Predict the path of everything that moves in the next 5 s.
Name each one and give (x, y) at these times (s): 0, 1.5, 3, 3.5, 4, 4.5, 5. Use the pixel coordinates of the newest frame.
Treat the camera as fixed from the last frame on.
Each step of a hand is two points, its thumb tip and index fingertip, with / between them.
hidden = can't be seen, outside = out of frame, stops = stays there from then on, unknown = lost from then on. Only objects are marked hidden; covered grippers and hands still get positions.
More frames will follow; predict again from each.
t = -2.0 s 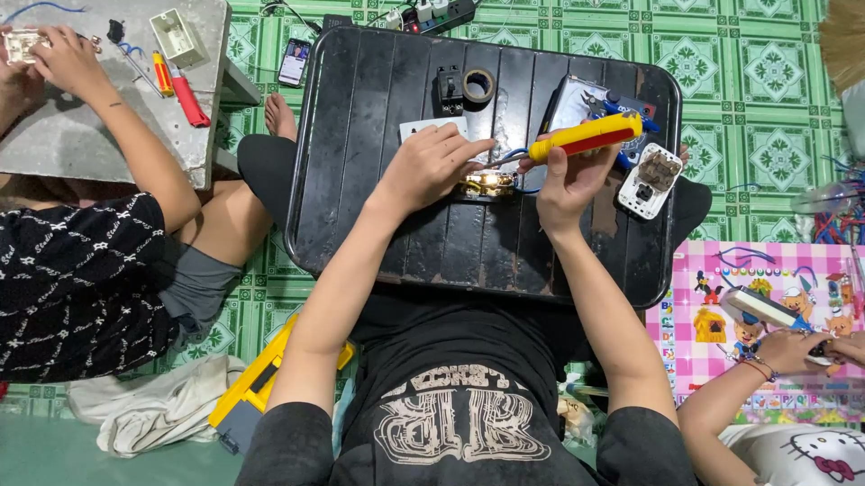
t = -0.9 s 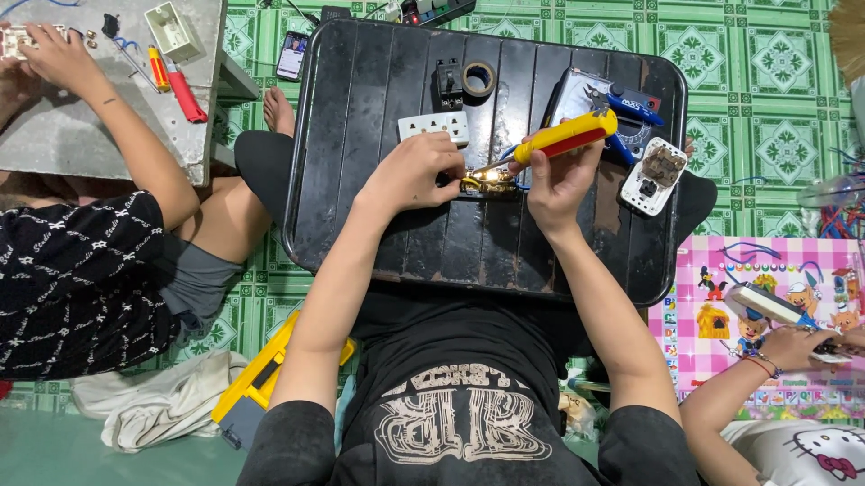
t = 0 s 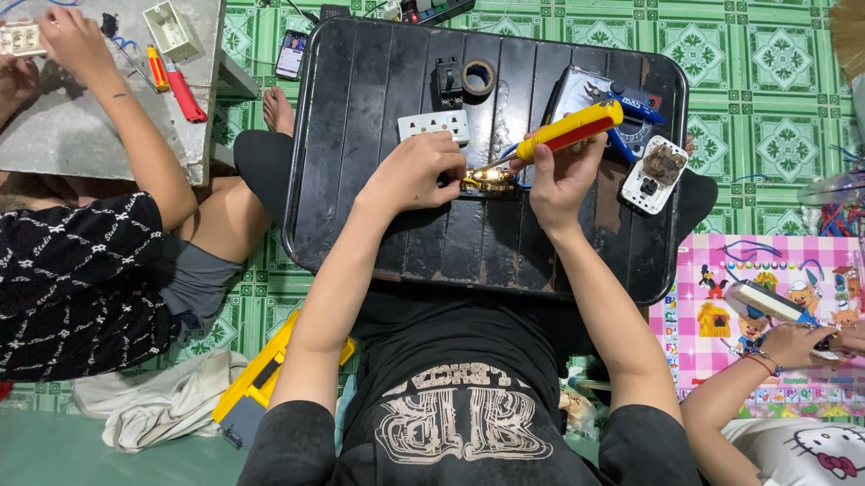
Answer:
yellow and red screwdriver: (561, 135) (516, 139) (494, 127) (496, 137) (496, 142) (492, 153) (488, 129)
black socket base with brass contacts and blue wires: (485, 182) (479, 182) (478, 183) (475, 182) (476, 182) (474, 184) (485, 204)
right hand: (541, 148)/(565, 120) (493, 157)/(513, 110) (472, 158)/(473, 150) (468, 161)/(473, 155) (466, 170)/(472, 148) (470, 170)/(477, 153) (474, 160)/(480, 143)

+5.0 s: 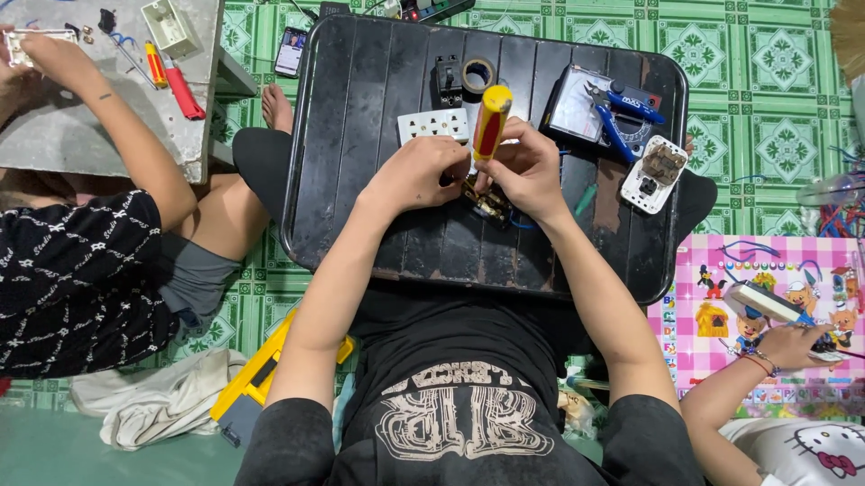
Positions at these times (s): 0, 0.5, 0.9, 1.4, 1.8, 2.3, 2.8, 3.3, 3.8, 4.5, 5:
yellow and red screwdriver: (489, 128) (502, 144) (517, 150) (508, 160) (567, 133) (621, 104) (664, 101) (711, 106) (712, 109) (755, 148) (759, 146)
black socket base with brass contacts and blue wires: (485, 204) (481, 206) (471, 212) (469, 217) (479, 212) (489, 199) (491, 188) (490, 186) (501, 178) (490, 134) (491, 196)
left hand: (459, 184)/(454, 180) (459, 181)/(461, 181) (459, 200)/(463, 183) (459, 214)/(468, 186) (466, 216)/(466, 185) (479, 211)/(480, 173) (482, 206)/(471, 182) (479, 209)/(491, 161) (492, 187)/(499, 154) (484, 162)/(465, 114) (483, 226)/(498, 165)
right hand: (475, 159)/(481, 142) (476, 172)/(485, 148) (489, 179)/(486, 151) (482, 184)/(485, 161) (526, 157)/(526, 137) (579, 120)/(595, 122) (617, 115)/(629, 123) (663, 116)/(675, 111) (664, 116)/(677, 112) (728, 143)/(715, 125) (726, 142)/(715, 126)

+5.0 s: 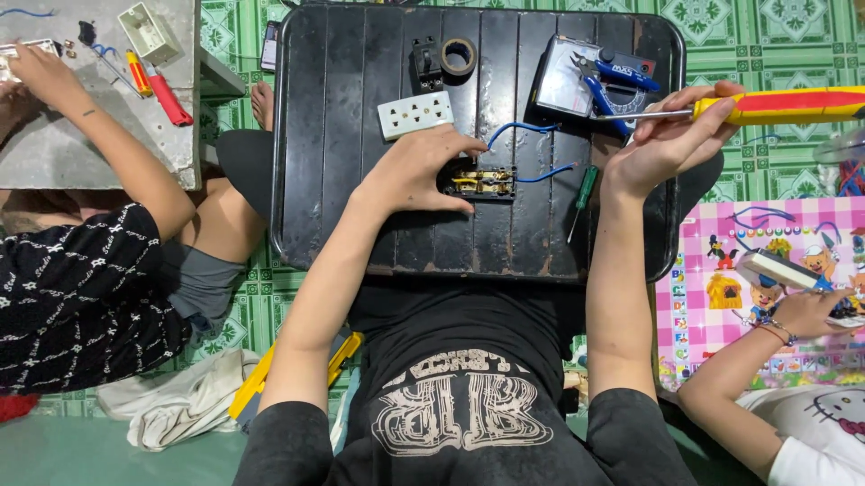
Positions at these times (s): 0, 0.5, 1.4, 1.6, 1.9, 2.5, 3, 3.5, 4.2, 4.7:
yellow and red screwdriver: (761, 108) (718, 97) (712, 94) (712, 95) (711, 92) (705, 92) (539, 116) (523, 128) (572, 109) (600, 103)
white three-outlet socket cover: (415, 115) (419, 118) (408, 99) (401, 105) (406, 123) (399, 124) stops
left hand: (474, 214)/(485, 149) (424, 138)/(408, 71) (413, 119)/(401, 80) (404, 118)/(391, 95) (433, 147)/(418, 102) (442, 167)/(449, 155) (452, 204)/(442, 166) (452, 200)/(441, 165) (462, 161)/(465, 151) (465, 139)/(464, 140)
right hand: (725, 106)/(713, 89) (677, 98)/(672, 84) (676, 98)/(667, 84) (675, 99)/(668, 82) (675, 98)/(667, 82) (665, 97)/(659, 86) (491, 139)/(493, 124) (478, 148)/(480, 127) (529, 120)/(529, 103) (566, 109)/(562, 91)

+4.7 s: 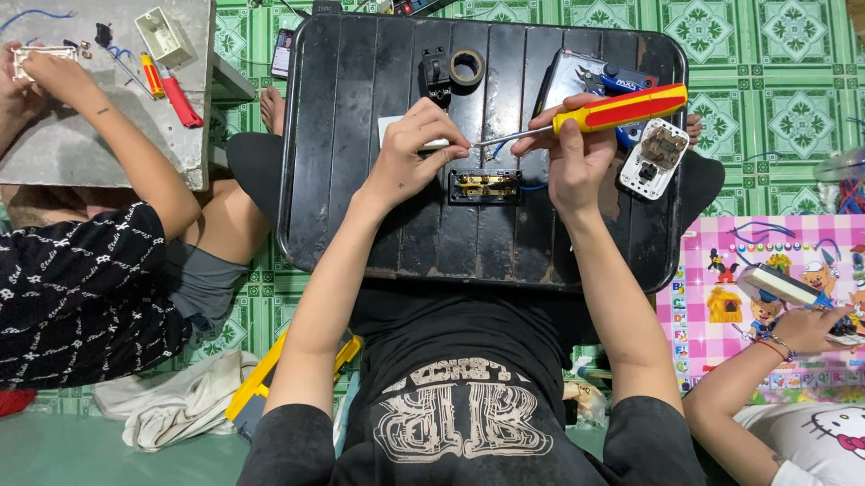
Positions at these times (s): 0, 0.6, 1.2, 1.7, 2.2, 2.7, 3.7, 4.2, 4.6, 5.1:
yellow and red screwdriver: (604, 115) (597, 118) (590, 118) (569, 136) (574, 127) (541, 140) (533, 147) (517, 167) (486, 154) (490, 159)
left hand: (472, 147)/(470, 147) (476, 152)/(473, 150) (472, 152)/(474, 151) (475, 157)/(478, 154) (467, 172)/(473, 165) (463, 189)/(459, 188) stops
right hand: (571, 120)/(567, 103) (562, 127)/(557, 108) (555, 127)/(552, 113) (518, 158)/(523, 126) (526, 153)/(527, 124) (501, 165)/(503, 138) (490, 169)/(496, 152) (481, 187)/(486, 164) (478, 183)/(477, 172) (470, 186)/(471, 171)

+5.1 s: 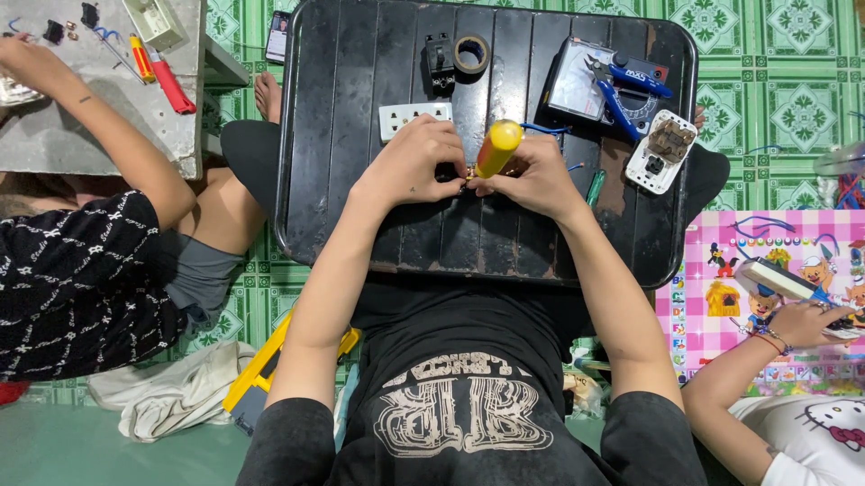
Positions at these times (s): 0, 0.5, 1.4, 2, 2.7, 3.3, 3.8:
yellow and red screwdriver: (496, 151) (516, 145) (485, 197) (407, 273) (524, 125) (527, 125) (520, 134)
right hand: (474, 179)/(476, 163) (476, 185)/(481, 169) (490, 189)/(474, 165) (439, 237)/(434, 239) (528, 157)/(513, 142) (508, 151)/(521, 112) (502, 157)/(518, 119)

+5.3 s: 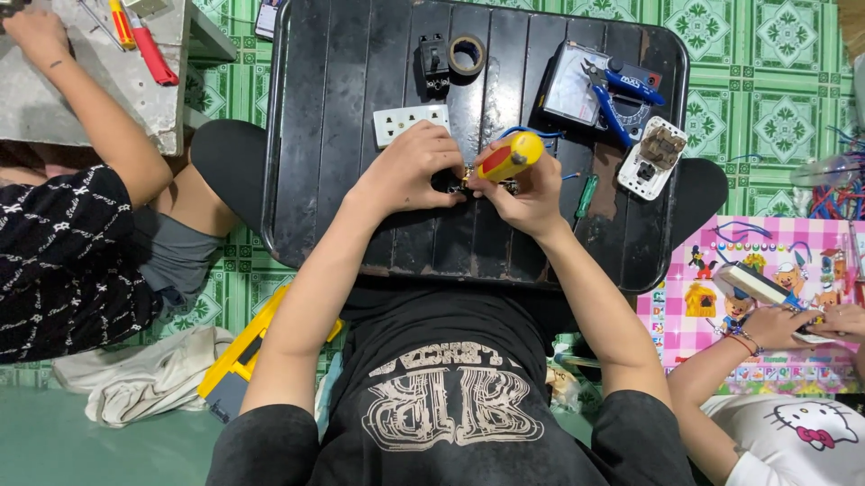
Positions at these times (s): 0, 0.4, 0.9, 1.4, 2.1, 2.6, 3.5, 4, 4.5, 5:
yellow and red screwdriver: (506, 159) (510, 154) (517, 147) (510, 146) (498, 159) (507, 164) (588, 115) (593, 115) (518, 128) (513, 132)
white three-outlet socket cover: (411, 123) (411, 123) (411, 123) (411, 123) (411, 123) (411, 123) (411, 123) (411, 123) (428, 134) (421, 138)
left hand: (463, 196)/(454, 179) (462, 195)/(455, 179) (461, 195)/(455, 179) (462, 199)/(455, 177) (459, 198)/(451, 178) (461, 198)/(455, 179) (467, 200)/(460, 172) (465, 201)/(468, 163) (424, 153)/(447, 133) (408, 155)/(427, 98)
right hand: (476, 179)/(495, 146) (482, 178)/(502, 142) (489, 173)/(493, 131) (495, 172)/(491, 114) (477, 184)/(467, 154) (467, 189)/(486, 155) (549, 138)/(563, 107) (554, 140)/(568, 108) (515, 143)/(526, 118) (508, 145)/(522, 135)

